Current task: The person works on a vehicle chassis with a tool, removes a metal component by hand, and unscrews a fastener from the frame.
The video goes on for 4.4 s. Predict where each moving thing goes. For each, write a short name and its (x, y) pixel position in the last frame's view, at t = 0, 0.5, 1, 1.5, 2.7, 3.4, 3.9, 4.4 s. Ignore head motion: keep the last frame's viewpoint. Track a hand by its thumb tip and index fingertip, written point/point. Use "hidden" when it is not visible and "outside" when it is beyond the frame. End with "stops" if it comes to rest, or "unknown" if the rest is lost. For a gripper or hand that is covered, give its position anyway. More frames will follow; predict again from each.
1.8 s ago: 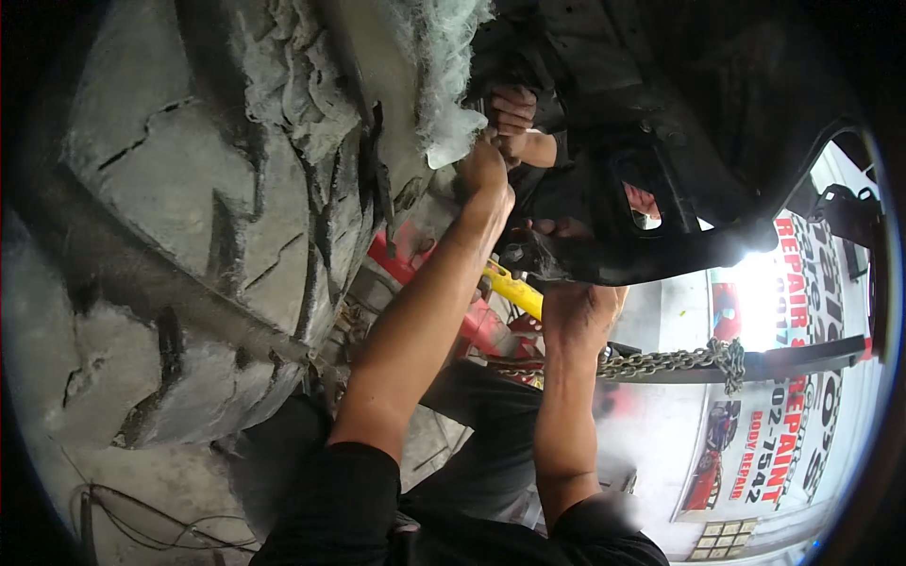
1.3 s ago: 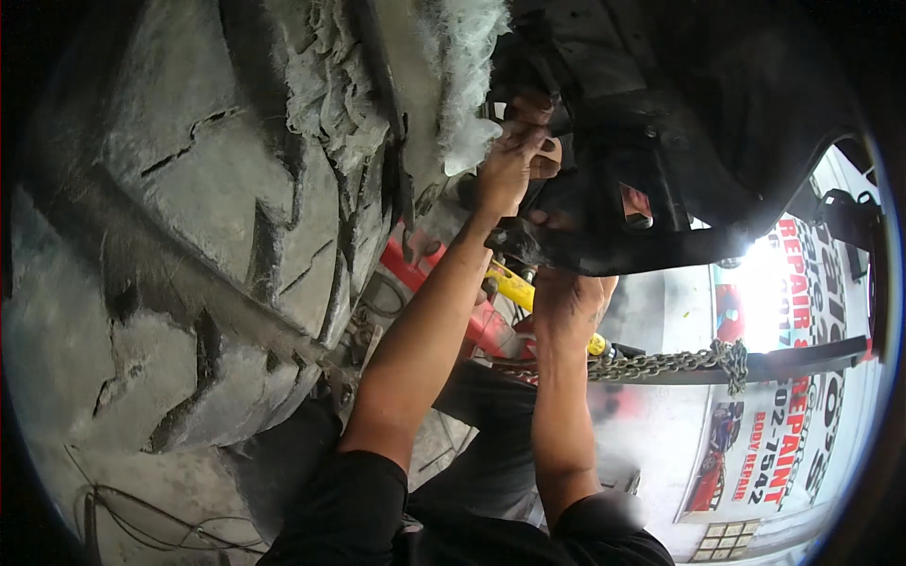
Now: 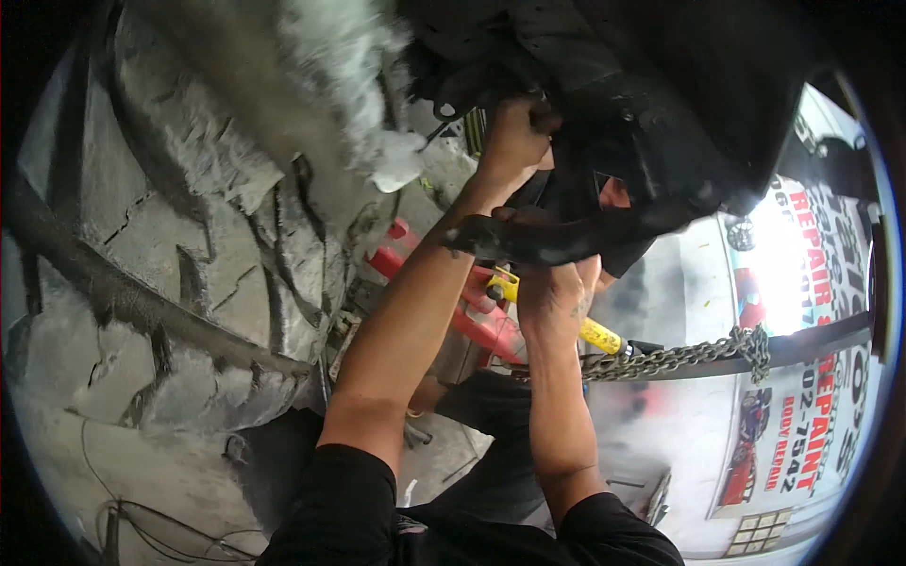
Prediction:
flat steel bar: hidden hidden hidden hidden (366, 405) (504, 245) (550, 167) (533, 130)
left hand: (556, 123)/(555, 122) (517, 133)/(506, 135) (509, 139)/(488, 143) (523, 122)/(493, 128) (556, 133)/(506, 140) (536, 115)/(511, 136) (529, 120)/(515, 143) (530, 120)/(519, 141)
right hand: (547, 230)/(549, 198) (549, 214)/(570, 172) (538, 199)/(555, 179) (503, 197)/(516, 164) (372, 392)/(371, 385) (522, 263)/(513, 243) (547, 186)/(552, 171) (541, 140)/(545, 126)

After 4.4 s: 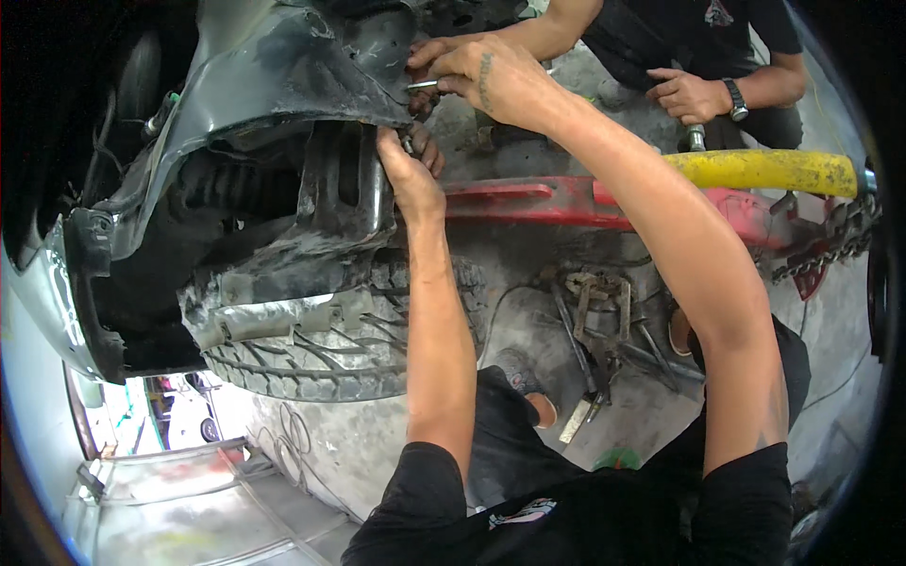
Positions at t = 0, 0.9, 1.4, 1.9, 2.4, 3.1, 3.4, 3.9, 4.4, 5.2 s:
flat steel bar: (428, 85) (426, 83) (539, 51) (426, 82) (429, 81) (424, 83) (430, 81) (427, 80) (434, 79) (444, 75)
left hand: (384, 121)/(416, 123) (385, 114)/(420, 123) (394, 113)/(431, 101) (392, 110)/(411, 101) (392, 113)/(422, 95) (385, 114)/(429, 153) (394, 117)/(429, 155) (391, 117)/(427, 160) (392, 117)/(442, 105) (397, 117)/(456, 106)

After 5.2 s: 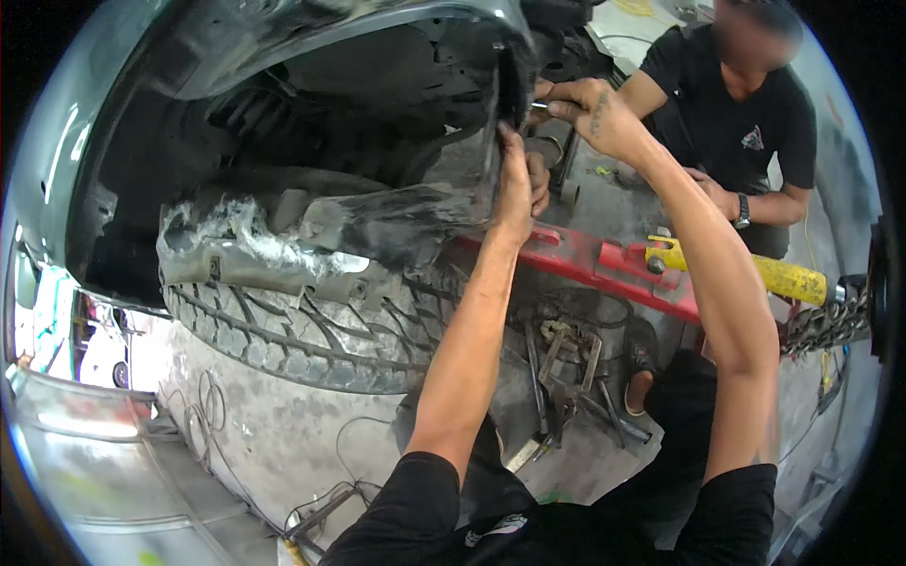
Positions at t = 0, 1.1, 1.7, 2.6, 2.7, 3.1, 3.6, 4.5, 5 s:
left hand: (502, 124)/(546, 137) (512, 122)/(528, 140) (501, 263)/(501, 270) (400, 200)/(399, 234) (404, 197)/(405, 225) (427, 211)/(434, 204) (478, 257)/(472, 231) (507, 119)/(521, 122) (522, 97)/(524, 99)
right hand: (557, 104)/(532, 85) (558, 112)/(536, 89) (560, 110)/(550, 99) (558, 106)/(553, 95) (553, 103)/(561, 100) (546, 104)/(559, 104) (562, 105)/(577, 102) (584, 113)/(588, 108) unknown

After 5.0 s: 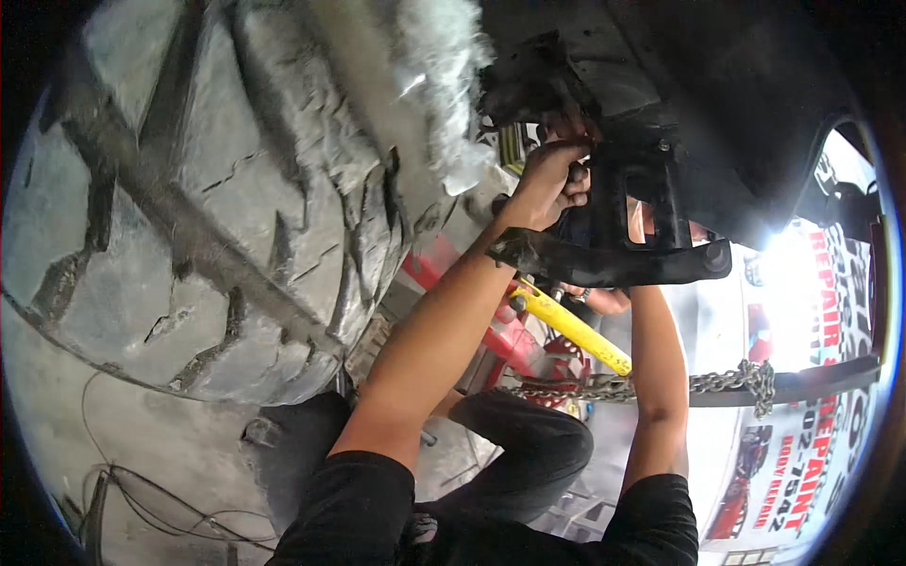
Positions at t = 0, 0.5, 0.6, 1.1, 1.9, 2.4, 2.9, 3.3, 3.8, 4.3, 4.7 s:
left hand: (587, 147)/(586, 148) (595, 143)/(596, 141) (595, 143)/(595, 145) (594, 150)/(590, 153) (594, 148)/(591, 153) (585, 146)/(587, 152) (595, 146)/(583, 149) (591, 148)/(583, 151) (574, 142)/(582, 144) (585, 140)/(588, 148) (434, 226)/(433, 230)

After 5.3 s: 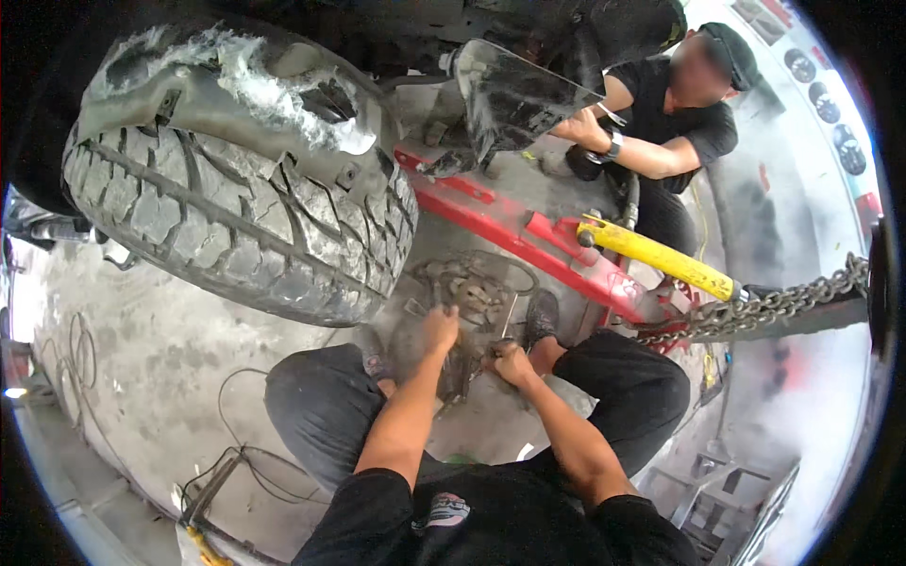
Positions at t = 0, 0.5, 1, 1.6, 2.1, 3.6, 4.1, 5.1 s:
large rusty locking C-clamp: (467, 347) (480, 263) (474, 200) (477, 130) (485, 146) (494, 151) (451, 156) (482, 165)
left hand: (457, 305)/(447, 312) (524, 265)/(509, 265) (550, 189)/(522, 187) (565, 135)/(537, 127) (567, 143)/(550, 120) (449, 211)/(443, 213) (418, 226)/(415, 225) (492, 239)/(440, 199)
right hand: (486, 356)/(497, 351) (476, 338)/(479, 321) (477, 272)/(456, 249) (470, 195)/(453, 169) (471, 204)/(459, 178) (474, 179)/(468, 180) (443, 182)/(435, 171) (456, 174)/(452, 174)

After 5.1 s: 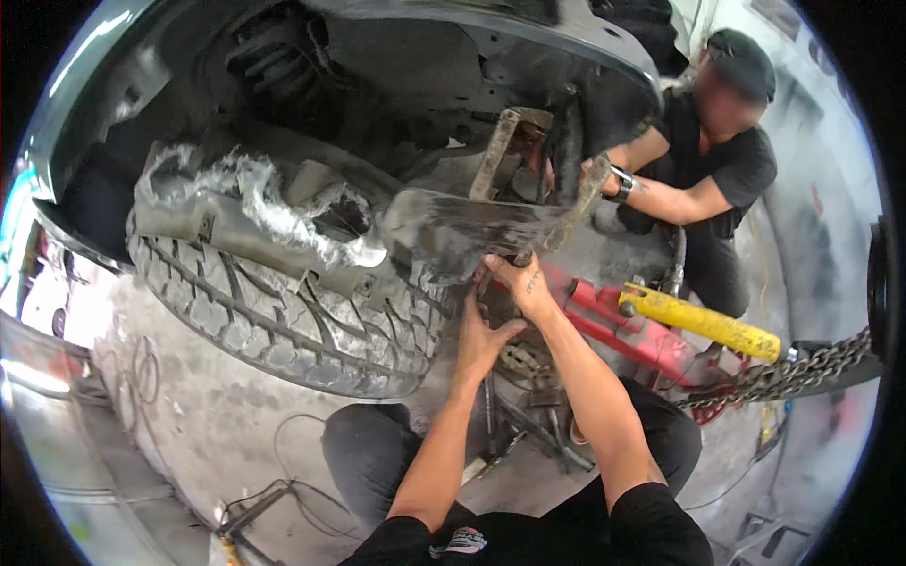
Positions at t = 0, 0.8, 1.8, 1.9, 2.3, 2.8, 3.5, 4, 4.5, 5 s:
large rusty locking C-clamp: (517, 243) (519, 212) (518, 207) (516, 209) (514, 220) (499, 242) (483, 237) (494, 246) (497, 253) (496, 257)
left hand: (525, 318)/(478, 278) (521, 310)/(481, 283) (469, 296)/(486, 300) (465, 296)/(483, 303) (467, 294)/(480, 306) (447, 294)/(464, 292) (435, 298)/(453, 284) (446, 293)/(467, 295) (502, 327)/(462, 285) (499, 324)/(467, 290)
right hand: (488, 257)/(486, 255) (505, 263)/(497, 246) (503, 262)/(499, 246) (498, 269)/(496, 249) (493, 269)/(490, 256) (474, 272)/(469, 254) (467, 276)/(462, 245) (466, 273)/(465, 253) (467, 268)/(466, 255) (463, 261)/(466, 268)

